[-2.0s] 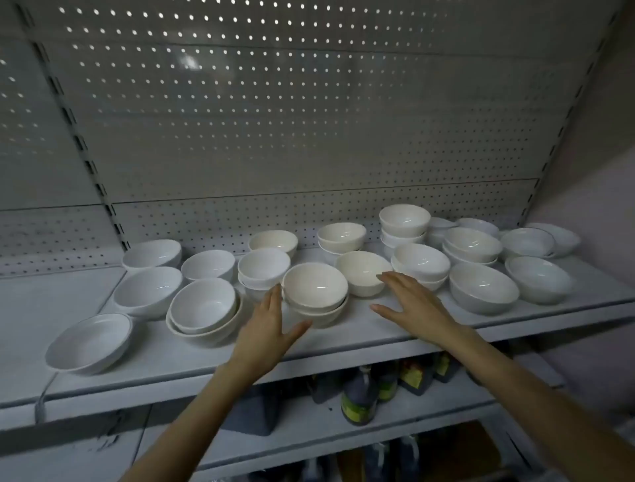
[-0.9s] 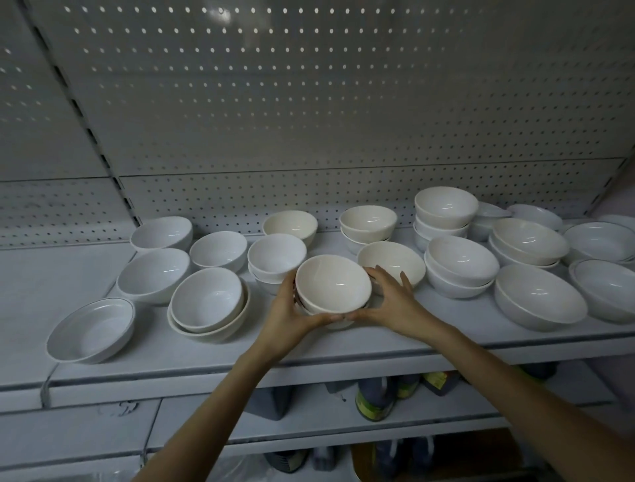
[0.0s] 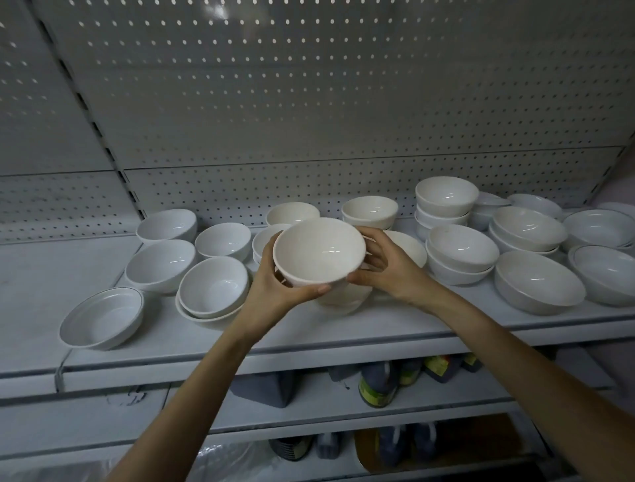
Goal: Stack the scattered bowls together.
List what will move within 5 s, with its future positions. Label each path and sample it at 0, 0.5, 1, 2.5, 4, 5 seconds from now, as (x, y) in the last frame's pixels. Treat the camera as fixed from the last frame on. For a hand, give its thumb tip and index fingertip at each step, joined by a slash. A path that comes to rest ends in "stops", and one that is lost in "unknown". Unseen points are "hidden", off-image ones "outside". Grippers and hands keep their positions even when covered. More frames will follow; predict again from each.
cream ceramic bowl: (319, 253) (288, 325) (282, 336) (328, 313) (333, 313) (332, 318)
cream ceramic bowl: (342, 297) (342, 297) (333, 283) (330, 280) (329, 276) (324, 303)
cream ceramic bowl: (407, 249) (407, 249) (407, 249) (407, 249) (392, 265) (335, 270)
left hand: (329, 289)/(293, 230) (298, 373)/(262, 299) (302, 379)/(257, 313) (346, 326)/(312, 272) (336, 312)/(301, 262) (335, 310)/(306, 266)
right hand: (344, 277)/(345, 232) (354, 314)/(350, 289) (355, 311)/(359, 305) (353, 310)/(352, 303) (403, 269)/(403, 260) (353, 289)/(353, 290)

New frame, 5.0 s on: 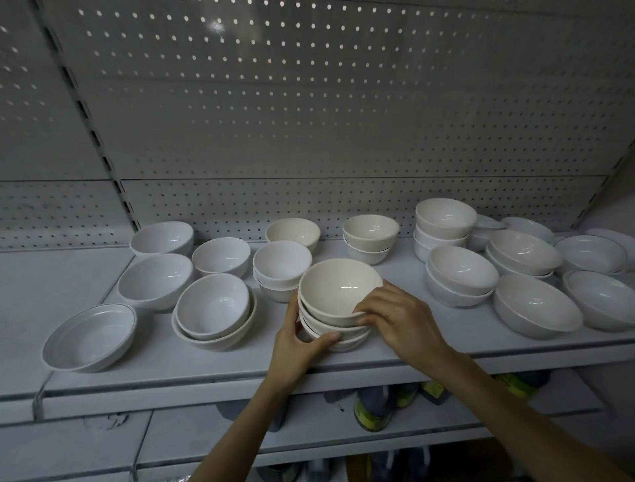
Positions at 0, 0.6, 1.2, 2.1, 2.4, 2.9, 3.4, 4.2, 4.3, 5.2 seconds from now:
cream ceramic bowl: (337, 341) (336, 341) (334, 340) (365, 307) (377, 300) (381, 296) (379, 297) (375, 303) stops
cream ceramic bowl: (336, 329) (335, 329) (334, 327) (364, 297) (375, 291) (378, 289) (376, 289) stops
cream ceramic bowl: (340, 291) (338, 293) (337, 292) (366, 267) (373, 262) (376, 260) (376, 260) (371, 280) stops
cream ceramic bowl: (371, 231) (371, 231) (371, 231) (371, 231) (371, 231) (369, 228) (371, 226) (367, 255) stops
left hand: (340, 333)/(309, 286) (340, 333)/(308, 284) (345, 330)/(309, 275) (372, 292)/(342, 253) (391, 291)/(335, 244) (389, 289)/(353, 248) (391, 289)/(353, 246) (385, 291)/(352, 244) stops
right hand: (359, 311)/(358, 312) (356, 319)/(353, 319) (357, 326)/(354, 310) (386, 297)/(384, 291) (395, 277)/(392, 273) (386, 243)/(379, 239) (392, 230)/(386, 231) (398, 269)/(392, 268) (396, 271)/(389, 270) (397, 278)/(385, 254)

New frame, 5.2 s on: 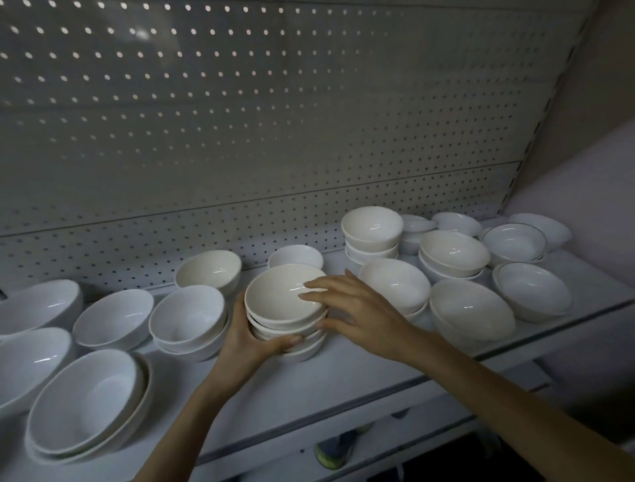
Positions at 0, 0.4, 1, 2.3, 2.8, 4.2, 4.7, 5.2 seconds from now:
cream ceramic bowl: (295, 353) (294, 352) (299, 344) stops
cream ceramic bowl: (289, 335) (290, 335) (295, 327) (297, 326) (297, 325) (295, 332) stops
cream ceramic bowl: (287, 327) (288, 327) (293, 319) stops
cream ceramic bowl: (286, 295) (287, 295) (291, 288) (293, 287) (293, 286) (292, 312) stops
cream ceramic bowl: (454, 251) (454, 251) (454, 251) (450, 254) (456, 240) (289, 275) stops
left hand: (300, 344)/(265, 283) (308, 347)/(262, 281) (309, 336)/(270, 274) (301, 320)/(277, 275) (299, 320)/(278, 278) (297, 319)/(262, 273) stops
right hand: (315, 319)/(300, 292) (373, 324)/(374, 293) (388, 310)/(380, 296) (450, 265)/(448, 264) (470, 240)/(467, 235) (313, 290)/(308, 292) (317, 291)/(308, 299) (333, 254)/(331, 231)

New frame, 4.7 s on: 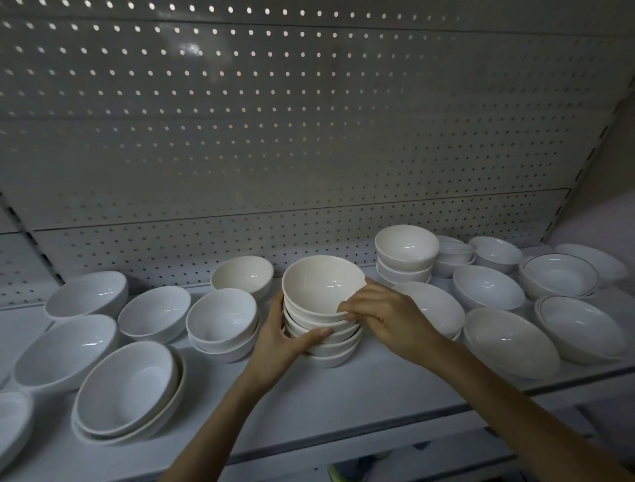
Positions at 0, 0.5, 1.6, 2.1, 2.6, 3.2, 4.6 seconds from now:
cream ceramic bowl: (323, 287) (325, 287) (326, 287) (324, 289) (320, 314) (321, 317) (316, 321)
cream ceramic bowl: (406, 246) (406, 246) (404, 249) (366, 228) (325, 275) (324, 280) (311, 286)
left hand: (330, 333)/(298, 281) (331, 334)/(299, 279) (332, 332)/(302, 281) (332, 333)/(299, 279) (330, 332)/(297, 279) (331, 334)/(296, 281) (323, 343)/(277, 291)
right hand: (350, 307)/(340, 314) (368, 271)/(367, 248) (414, 254)/(413, 243) (383, 237)/(383, 228) (355, 293)/(357, 292) (349, 302)/(343, 302) (341, 291)/(332, 281)

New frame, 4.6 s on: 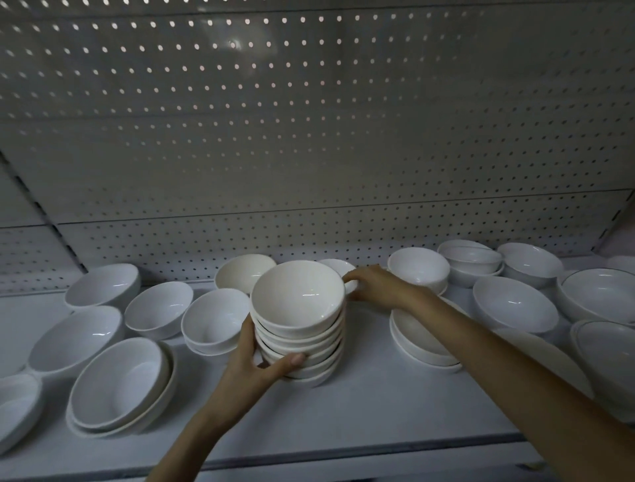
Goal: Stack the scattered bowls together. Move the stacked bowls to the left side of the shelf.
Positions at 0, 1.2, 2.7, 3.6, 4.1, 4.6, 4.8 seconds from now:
cream ceramic bowl: (305, 378) (314, 357) (325, 308) stops
cream ceramic bowl: (302, 367) (313, 345) (326, 297) stops
cream ceramic bowl: (300, 357) (311, 336) (327, 288) stops
cream ceramic bowl: (299, 347) (310, 326) (326, 279) stops
cream ceramic bowl: (298, 336) (310, 315) (326, 270) stops
cream ceramic bowl: (298, 297) (311, 279) (328, 245) stops
small white bowl: (339, 272) (391, 243) (347, 350) (262, 391) (257, 387) (255, 394) (255, 394)
left hand: (303, 361)/(269, 297) (327, 357)/(290, 295) (349, 411)/(329, 317) (275, 439)/(246, 361) (268, 433)/(240, 359) (135, 421)/(110, 384) (128, 416)/(53, 375)
right hand: (344, 297)/(337, 286) (408, 246)/(403, 243) (379, 364)/(370, 364) (282, 433)/(286, 357) (277, 413)/(287, 338) (193, 358)/(238, 289) (193, 356)/(243, 280)

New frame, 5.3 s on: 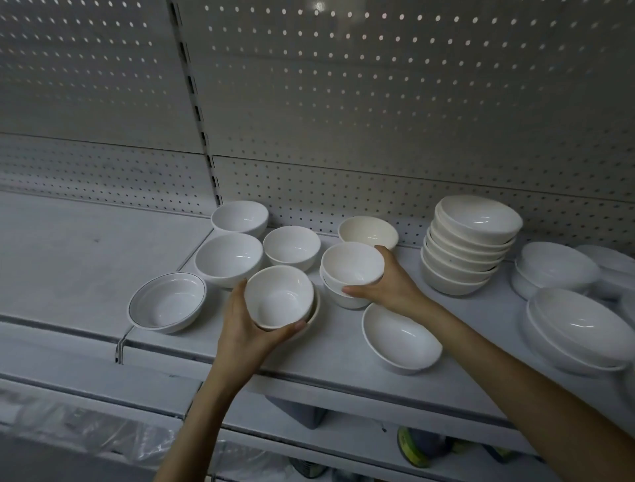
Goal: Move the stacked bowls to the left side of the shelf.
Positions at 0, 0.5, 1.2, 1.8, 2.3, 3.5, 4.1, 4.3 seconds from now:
small white bowl: (279, 296) (281, 295) (339, 263) (465, 295) (524, 318) (510, 331) stops
small white bowl: (352, 265) (371, 251) (507, 344) (501, 347) (512, 369) (492, 363) stops
small white bowl: (344, 296) (344, 296) (344, 296) (344, 296) (344, 296) (344, 296) (344, 296) (349, 276)
left hand: (304, 323)/(263, 276) (310, 316)/(267, 275) (381, 292)/(316, 233) (490, 334)/(450, 264) (542, 359)/(509, 281) (409, 316)/(412, 289) (258, 318)/(242, 295) (253, 312)/(247, 291)
right hand: (343, 291)/(363, 251) (355, 275)/(383, 228) (481, 377)/(522, 323) (487, 379)/(508, 322) (542, 369)/(537, 306) (490, 338)/(477, 320) (349, 298)/(345, 280) (343, 298)/(341, 293)

